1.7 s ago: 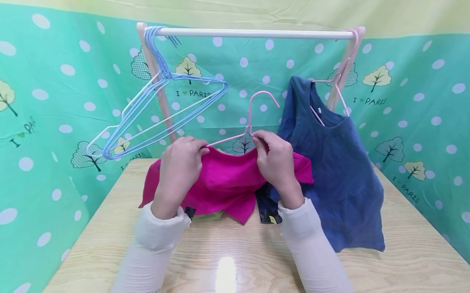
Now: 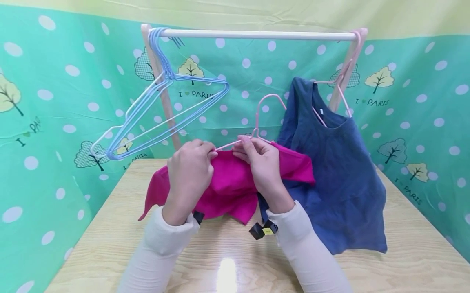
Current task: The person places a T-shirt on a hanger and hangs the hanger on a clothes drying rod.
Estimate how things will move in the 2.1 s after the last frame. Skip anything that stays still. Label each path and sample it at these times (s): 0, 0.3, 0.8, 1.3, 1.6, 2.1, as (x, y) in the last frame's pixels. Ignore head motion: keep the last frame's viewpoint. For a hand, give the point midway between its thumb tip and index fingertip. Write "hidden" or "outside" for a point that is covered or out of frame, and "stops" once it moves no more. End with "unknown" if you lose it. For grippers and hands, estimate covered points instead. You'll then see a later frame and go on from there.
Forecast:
magenta T-shirt: (229, 183) (227, 185) (224, 186) (225, 182) (227, 176) (243, 163)
pink wire hanger: (255, 138) (254, 140) (252, 141) (238, 131) (235, 117) (250, 85)
left hand: (212, 151) (214, 155) (208, 155) (151, 133) (130, 128) (121, 126)
right hand: (236, 139) (241, 139) (239, 141) (224, 133) (222, 120) (241, 92)

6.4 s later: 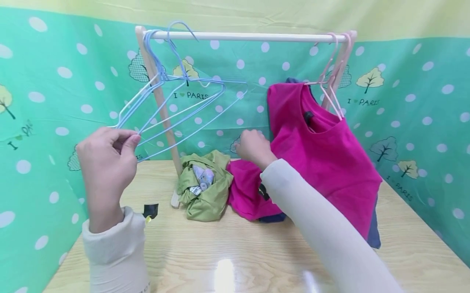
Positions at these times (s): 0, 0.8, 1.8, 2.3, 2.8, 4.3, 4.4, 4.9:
blue wire hanger: (186, 102) (194, 134) (194, 136) (187, 139) (186, 136) (187, 132) stops
olive green T-shirt: (205, 186) (205, 186) (211, 191) (211, 192) (215, 187) stops
left hand: (131, 135) (134, 154) (133, 154) (121, 157) (118, 156) (117, 153) stops
right hand: (237, 147) (213, 177) (231, 181) (224, 169) (245, 145) (232, 149) (233, 147) (241, 147)

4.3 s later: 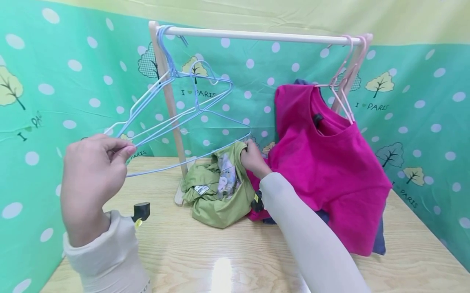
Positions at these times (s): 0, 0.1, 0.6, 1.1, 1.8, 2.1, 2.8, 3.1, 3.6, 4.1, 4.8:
blue wire hanger: (197, 130) (197, 130) (199, 128) (199, 128) (202, 132) (211, 134) (215, 134) (208, 132) (209, 131) (211, 132) (217, 131)
olive green T-shirt: (220, 189) (221, 189) (222, 187) (223, 185) (224, 182) (224, 181) (224, 181) (223, 181) (225, 182) (226, 183) (229, 183)
left hand: (127, 148) (127, 148) (127, 148) (124, 150) (128, 154) (137, 155) (147, 153) (144, 150) (143, 150) (142, 150) (149, 147)
right hand: (238, 148) (239, 146) (247, 147) (253, 137) (258, 128) (263, 127) (258, 126) (254, 124) (256, 126) (251, 125) (257, 123)

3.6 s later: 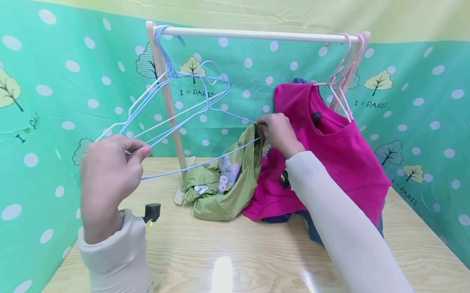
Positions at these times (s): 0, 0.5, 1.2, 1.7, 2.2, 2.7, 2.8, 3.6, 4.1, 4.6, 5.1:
blue wire hanger: (208, 131) (210, 132) (215, 131) (228, 134) (227, 138) (233, 140) (232, 140) (229, 140) (228, 138) (228, 136) (229, 133)
left hand: (142, 150) (140, 150) (148, 148) (171, 153) (173, 159) (178, 162) (178, 161) (170, 157) (167, 158) (168, 148) (213, 153)
right hand: (255, 125) (250, 125) (256, 123) (257, 122) (253, 123) (245, 121) (244, 122) (244, 124) (232, 120) (234, 118) (236, 119)

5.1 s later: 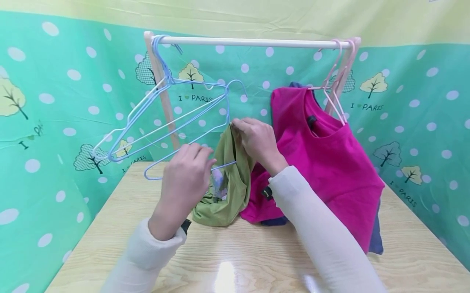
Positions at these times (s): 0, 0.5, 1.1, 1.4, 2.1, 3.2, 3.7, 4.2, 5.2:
blue wire hanger: (225, 137) (227, 136) (230, 135) (232, 133) (239, 126) (252, 116) (252, 120) stops
olive green T-shirt: (225, 183) (228, 163) (227, 172) (226, 172) (222, 169) (211, 169) (202, 173) (204, 178) (206, 180)
left hand: (210, 157) (245, 177) (236, 186) (231, 189) (218, 191) (181, 159) (174, 150) (190, 152) (168, 162)
right hand: (232, 123) (234, 124) (236, 122) (238, 122) (243, 119) (257, 116) (261, 124) (258, 128) (258, 124)

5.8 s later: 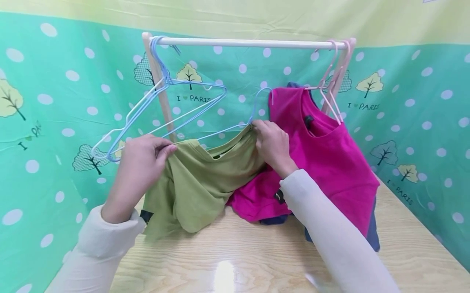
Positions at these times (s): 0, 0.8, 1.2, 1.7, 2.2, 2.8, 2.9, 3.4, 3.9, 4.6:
blue wire hanger: (247, 126) (236, 128) (235, 130) (225, 135) (220, 132) (216, 129) (217, 128) (219, 132) (220, 132) (214, 130)
left hand: (171, 148) (184, 144) (184, 143) (195, 140) (186, 136) (182, 132) (183, 132) (186, 134) (187, 133) (179, 132)
right hand: (252, 125) (241, 127) (239, 129) (228, 134) (231, 135) (243, 135) (243, 137) (250, 140) (252, 144) (256, 143)

